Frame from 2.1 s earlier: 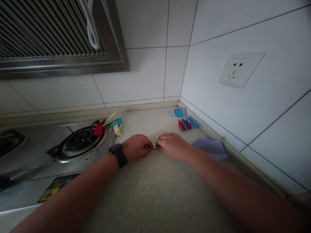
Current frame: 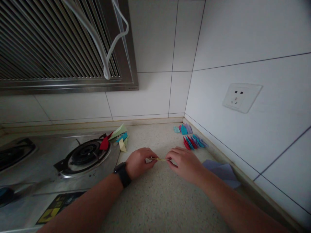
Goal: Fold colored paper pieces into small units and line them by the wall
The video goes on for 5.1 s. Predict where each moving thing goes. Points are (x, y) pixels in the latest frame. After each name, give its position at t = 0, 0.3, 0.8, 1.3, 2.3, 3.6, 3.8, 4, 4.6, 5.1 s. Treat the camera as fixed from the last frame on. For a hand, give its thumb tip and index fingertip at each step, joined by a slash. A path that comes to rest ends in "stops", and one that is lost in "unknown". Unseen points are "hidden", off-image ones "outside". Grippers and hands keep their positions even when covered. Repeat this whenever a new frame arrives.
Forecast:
pale yellow folded paper: (162, 160) (158, 161) (160, 162) (163, 160) (159, 158) (161, 153) stops
left hand: (156, 161)/(159, 160) (159, 164)/(160, 162) (163, 161)/(160, 156) (161, 160)/(161, 160) (159, 162)/(158, 163) (160, 158)/(157, 158) (161, 159)/(159, 158) stops
right hand: (170, 161)/(169, 162) (166, 162)/(163, 160) (162, 163)/(163, 164) (163, 157)/(162, 161) (164, 161)/(165, 164) (164, 158)/(164, 160) stops

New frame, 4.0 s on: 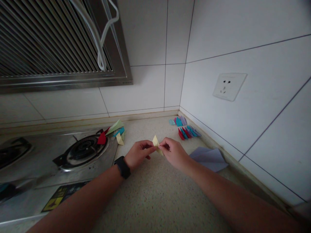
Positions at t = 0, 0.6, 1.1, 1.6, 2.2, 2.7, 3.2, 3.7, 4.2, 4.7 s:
pale yellow folded paper: (156, 143) (155, 144) (156, 143) (156, 145) (157, 146) (157, 146) (157, 144) (153, 139) (152, 139) (155, 131)
left hand: (157, 148)/(156, 149) (157, 149)/(153, 151) (158, 149)/(155, 148) (157, 151)/(155, 151) (159, 152)/(157, 152) (158, 152)/(156, 152) (157, 149)/(156, 149) (152, 141)/(150, 142) (152, 142)/(152, 142) (154, 145)/(154, 143)
right hand: (160, 147)/(160, 149) (159, 149)/(160, 151) (159, 148)/(159, 150) (158, 149)/(159, 151) (158, 148)/(159, 149) (159, 147)/(162, 150) (158, 146)/(159, 146) (160, 147)/(160, 150) (164, 144)/(163, 145) (165, 137)/(165, 141)

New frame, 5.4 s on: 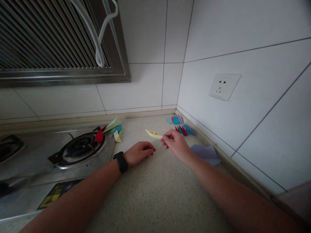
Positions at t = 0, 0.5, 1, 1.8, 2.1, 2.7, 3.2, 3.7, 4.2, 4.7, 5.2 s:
pale yellow folded paper: (154, 135) (170, 122) (182, 130) (173, 128) (175, 132) stops
left hand: (155, 151)/(156, 151) (154, 154)/(156, 155) (153, 155)/(155, 156) (154, 155)/(156, 157) (154, 155)/(156, 156) (154, 155)/(156, 156) (154, 155)/(155, 157) (154, 155)/(156, 156) (153, 155)/(155, 157) (151, 156)/(154, 158) (147, 150)/(149, 149)
right hand: (162, 136)/(164, 138) (178, 130)/(179, 129) (190, 134)/(188, 131) (177, 144)/(174, 134) (175, 146)/(175, 139) (176, 146)/(177, 140) (177, 146)/(178, 140) (165, 145)/(162, 145) (149, 148)/(145, 147) (148, 147)/(145, 145) (150, 144)/(146, 143)

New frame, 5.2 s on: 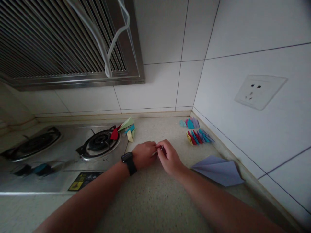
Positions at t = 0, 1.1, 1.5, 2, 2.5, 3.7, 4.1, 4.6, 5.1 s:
red folded paper: (115, 135) (120, 132) (157, 143) (157, 143) (158, 147) (158, 145) (156, 140) (156, 143) (156, 143)
left hand: (158, 154)/(160, 153) (122, 131)/(120, 131) (157, 140)/(156, 141) (157, 144)/(157, 144) (158, 147)/(155, 148) (158, 149)/(155, 149) (157, 145)/(156, 144) (156, 144)/(155, 139) (156, 145)/(154, 143)
right hand: (160, 150)/(157, 148) (157, 153)/(154, 153) (163, 143)/(161, 145) (160, 145)/(160, 148) (159, 146)/(159, 149) (157, 148)/(158, 146) (158, 146)/(159, 146) (159, 147)/(161, 147) (160, 145)/(161, 144)

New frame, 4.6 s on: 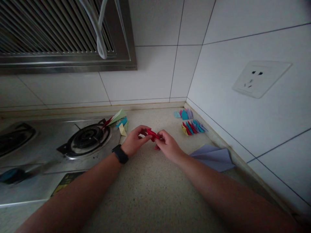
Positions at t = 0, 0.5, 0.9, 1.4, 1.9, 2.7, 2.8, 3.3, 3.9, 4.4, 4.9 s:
red folded paper: (153, 135) (152, 135) (153, 135) (154, 135) (153, 132) (153, 133) (154, 132) (155, 134) (153, 140) (153, 144) (153, 145)
left hand: (152, 136)/(151, 131) (152, 137)/(150, 136) (150, 135)/(150, 133) (151, 136)/(150, 134) (152, 137)/(151, 134) (152, 138)/(151, 138) (153, 138)/(152, 138) (154, 139)/(151, 141) (153, 137)/(152, 137) stops
right hand: (155, 139)/(157, 139) (157, 137)/(157, 136) (158, 136)/(158, 135) (157, 137)/(156, 133) (158, 136)/(156, 134) (157, 136)/(157, 137) (158, 136)/(157, 136) (157, 136)/(159, 135) (156, 138)/(155, 137) (156, 139)/(156, 140) (155, 141)/(155, 141)

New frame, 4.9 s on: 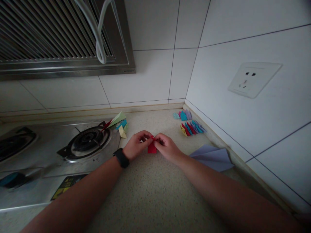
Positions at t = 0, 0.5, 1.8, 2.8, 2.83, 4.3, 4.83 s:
red folded paper: (152, 146) (152, 147) (154, 136) (152, 140) (152, 140) (153, 135) (154, 134)
left hand: (153, 139)/(153, 138) (152, 138)/(152, 139) (152, 138)/(152, 135) (152, 138)/(150, 140) (152, 138)/(151, 140) (148, 133)/(148, 132) (147, 132)/(148, 134)
right hand: (154, 142)/(154, 143) (153, 142)/(153, 143) (157, 139)/(156, 137) (154, 141)/(154, 140) (154, 141)/(154, 140) (154, 140)/(154, 136) (157, 136)/(155, 135)

